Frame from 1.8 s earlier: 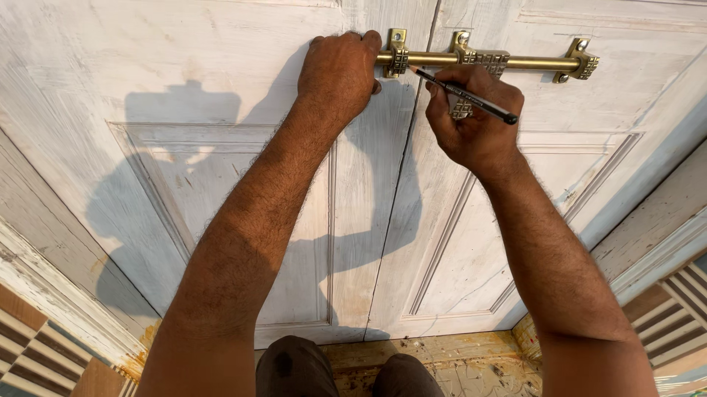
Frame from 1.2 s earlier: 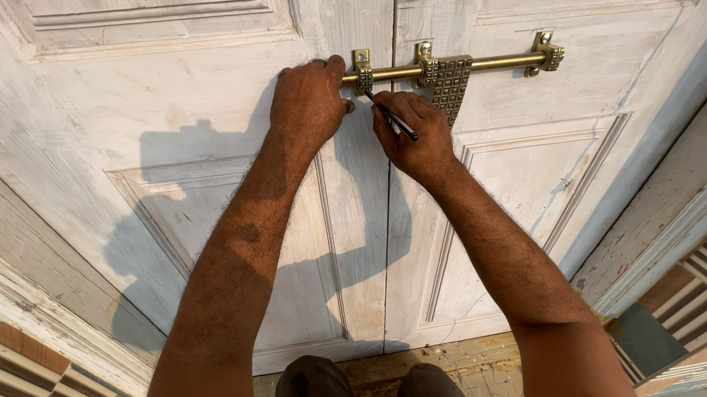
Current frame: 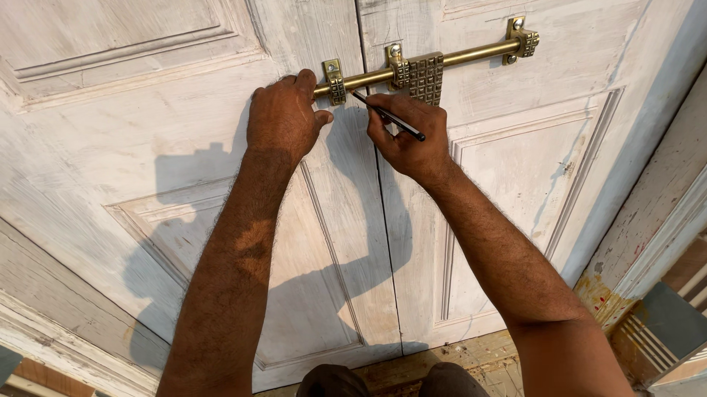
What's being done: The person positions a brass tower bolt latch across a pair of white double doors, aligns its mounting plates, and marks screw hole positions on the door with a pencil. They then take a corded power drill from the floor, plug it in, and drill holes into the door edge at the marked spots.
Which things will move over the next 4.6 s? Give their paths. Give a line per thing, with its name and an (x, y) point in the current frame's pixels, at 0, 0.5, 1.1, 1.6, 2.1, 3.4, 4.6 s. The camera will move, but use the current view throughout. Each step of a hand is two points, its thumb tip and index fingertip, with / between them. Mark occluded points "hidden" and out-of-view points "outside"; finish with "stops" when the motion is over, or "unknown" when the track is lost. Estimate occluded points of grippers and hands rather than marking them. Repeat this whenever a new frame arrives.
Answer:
black pencil: (390, 116) (376, 134) (384, 20) (336, 28) (342, 22) (422, 161) hidden
left hand: (331, 121)/(307, 91) (330, 120)/(307, 88) (336, 120)/(315, 85) (338, 116)/(314, 86) (342, 110)/(320, 81) (336, 119)/(314, 87) (315, 136)/(292, 102)
right hand: (370, 113)/(370, 98) (362, 131)/(360, 118) (354, 34)/(357, 33) (333, 40)/(338, 30) (341, 63)/(345, 52) (412, 165)/(408, 151) (426, 348)/(426, 340)

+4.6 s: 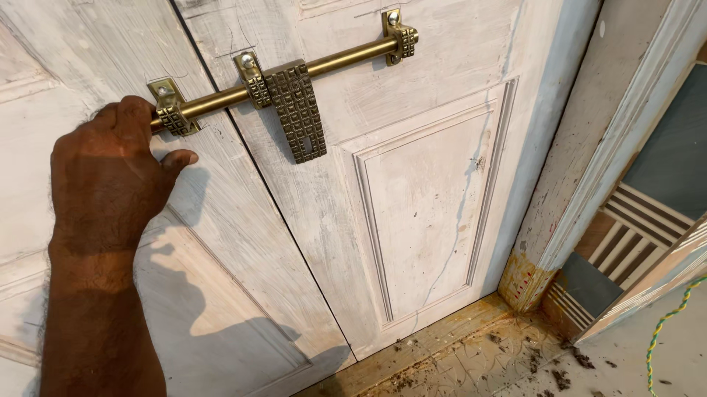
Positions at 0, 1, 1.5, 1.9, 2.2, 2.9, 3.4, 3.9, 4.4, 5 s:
brass sliding bolt with textured hasp: (289, 84) (289, 84) (289, 84) (289, 84) (278, 96) (371, 71) (357, 58) (326, 21) (352, 28) (394, 49)
small brass bolt keeper bracket: (172, 110) (211, 155) (211, 155) (207, 163) (192, 153) (185, 169) (175, 146) (148, 73) (157, 65) (108, 151)
white panelled door leaf: (182, 259) (182, 259) (182, 259) (182, 259) (182, 259) (182, 259) (182, 259) (12, 277) (14, 267) outside
white panelled door leaf with bolt: (398, 160) (398, 160) (398, 160) (398, 160) (398, 160) (398, 160) (390, 8) outside (415, 19) (423, 77)
left hand: (191, 163)/(147, 127) (223, 273)/(215, 269) (262, 234)/(280, 249) (257, 208)/(278, 225) (232, 205)/(258, 218) (216, 215)/(233, 229) (209, 208)/(208, 207) (184, 114)/(174, 114) (183, 118)/(172, 103) (110, 172)/(104, 171)

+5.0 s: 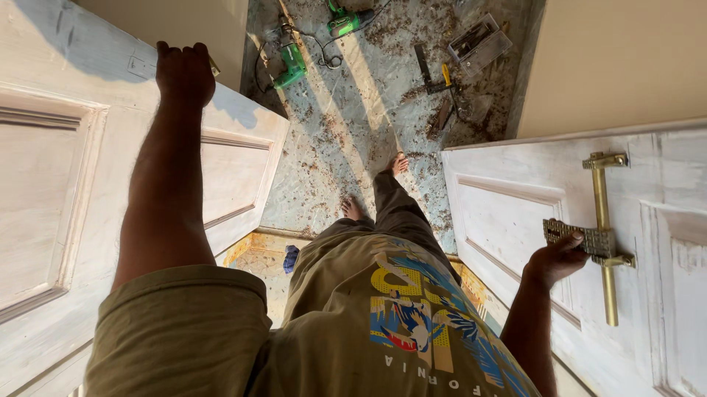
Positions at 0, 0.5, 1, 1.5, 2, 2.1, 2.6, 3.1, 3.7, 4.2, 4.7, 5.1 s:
small brass bolt keeper bracket: (210, 65) (169, 80) (218, 42) hidden hidden hidden hidden hidden hidden outside stops
white panelled door leaf: (99, 187) (77, 218) (124, 242) stops
white panelled door leaf with bolt: (591, 259) (553, 220) (494, 143) stops
green drill with silver gearbox: (291, 62) (291, 62) (291, 62) (291, 62) (291, 62) (291, 62) (295, 65) (313, 54) (350, 31) (290, 61) (266, 85) (269, 89)
left hand: (205, 65)/(196, 55) (173, 87)/(162, 85) (219, 47)/(218, 42) unknown
right hand: (590, 227)/(580, 227) (597, 240)/(585, 255) (471, 108)/(478, 116) (425, 57)/(431, 51) (405, 51)/(409, 49) (393, 59)/(398, 58) (406, 103)/(408, 94) (406, 114)/(409, 102) (371, 68)/(369, 33) (343, 69)/(296, 32) (309, 99)/(257, 58) (316, 107)/(265, 61)

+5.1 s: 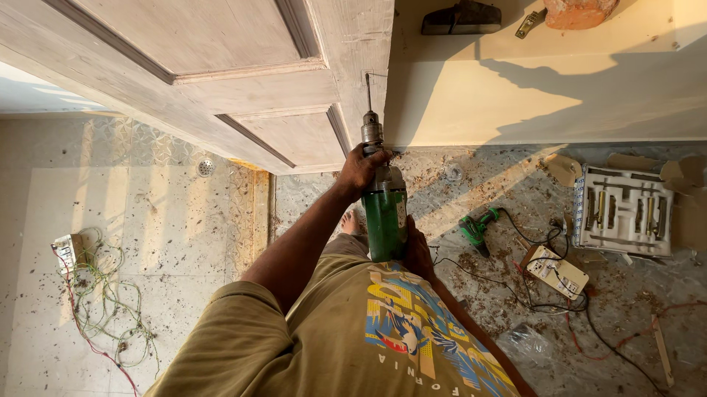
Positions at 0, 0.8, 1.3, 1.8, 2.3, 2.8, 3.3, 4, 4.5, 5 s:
green drill with silver gearbox: (384, 207) (382, 184) (383, 183) (388, 176) (389, 178) (408, 190) (482, 251) (502, 274) (510, 292) (493, 310)
left hand: (389, 152)/(383, 149) (386, 131)/(378, 130) (385, 131)/(377, 130) (386, 131)/(370, 121) (379, 130)/(364, 121) (384, 125)/(379, 118) (425, 250)/(424, 231) (448, 270)/(442, 274) (447, 279)/(440, 280) (430, 287)/(424, 288)
right hand: (378, 251)/(410, 202) (370, 230)/(406, 180) (372, 230)/(407, 181) (377, 220)/(409, 174) (380, 221)/(407, 181) (362, 230)/(401, 198) (412, 249)/(434, 248) (419, 280)/(442, 271) (460, 313)/(477, 306) (453, 330)/(468, 324)

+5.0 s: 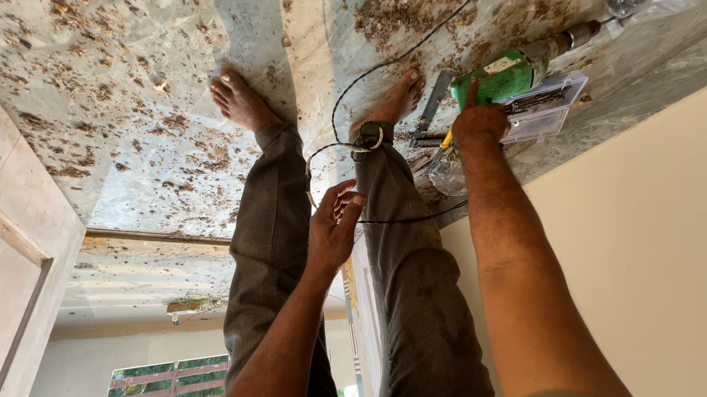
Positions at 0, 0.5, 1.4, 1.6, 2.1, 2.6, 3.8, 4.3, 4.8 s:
green drill with silver gearbox: (505, 76) (501, 60) stops
green and black drill: outside outside (390, 272) (369, 252) (226, 183) (121, 198) (227, 151) (238, 141) (205, 154)
left hand: (358, 199)/(356, 183) (362, 198)/(358, 182) (376, 224)/(355, 172) (382, 237)/(380, 193) (296, 183)/(279, 161) (189, 184)/(173, 179) (280, 173)/(258, 167) (291, 168)/(270, 156) (270, 175)/(251, 168)
right hand: (458, 116)/(478, 67) (421, 27)/outside (477, 263)/(420, 214) (449, 251)/(394, 216) (438, 62)/(435, 36) outside unknown

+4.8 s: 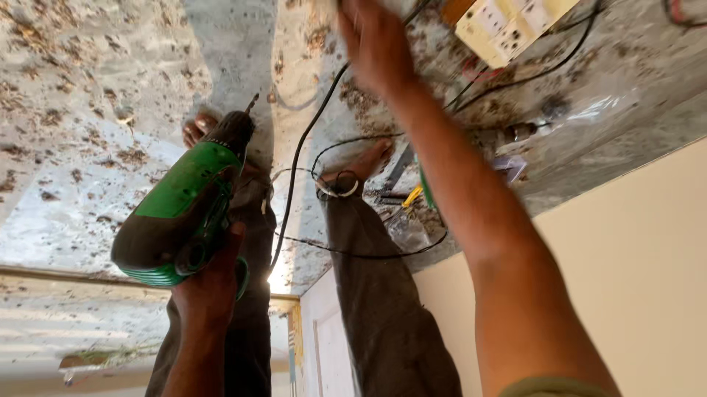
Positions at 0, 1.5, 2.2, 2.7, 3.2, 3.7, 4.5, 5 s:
green and black drill: (182, 210) (209, 190) (399, 395) hidden outside outside outside outside
left hand: (240, 227)/(219, 216) (266, 219)/(258, 209) outside unknown

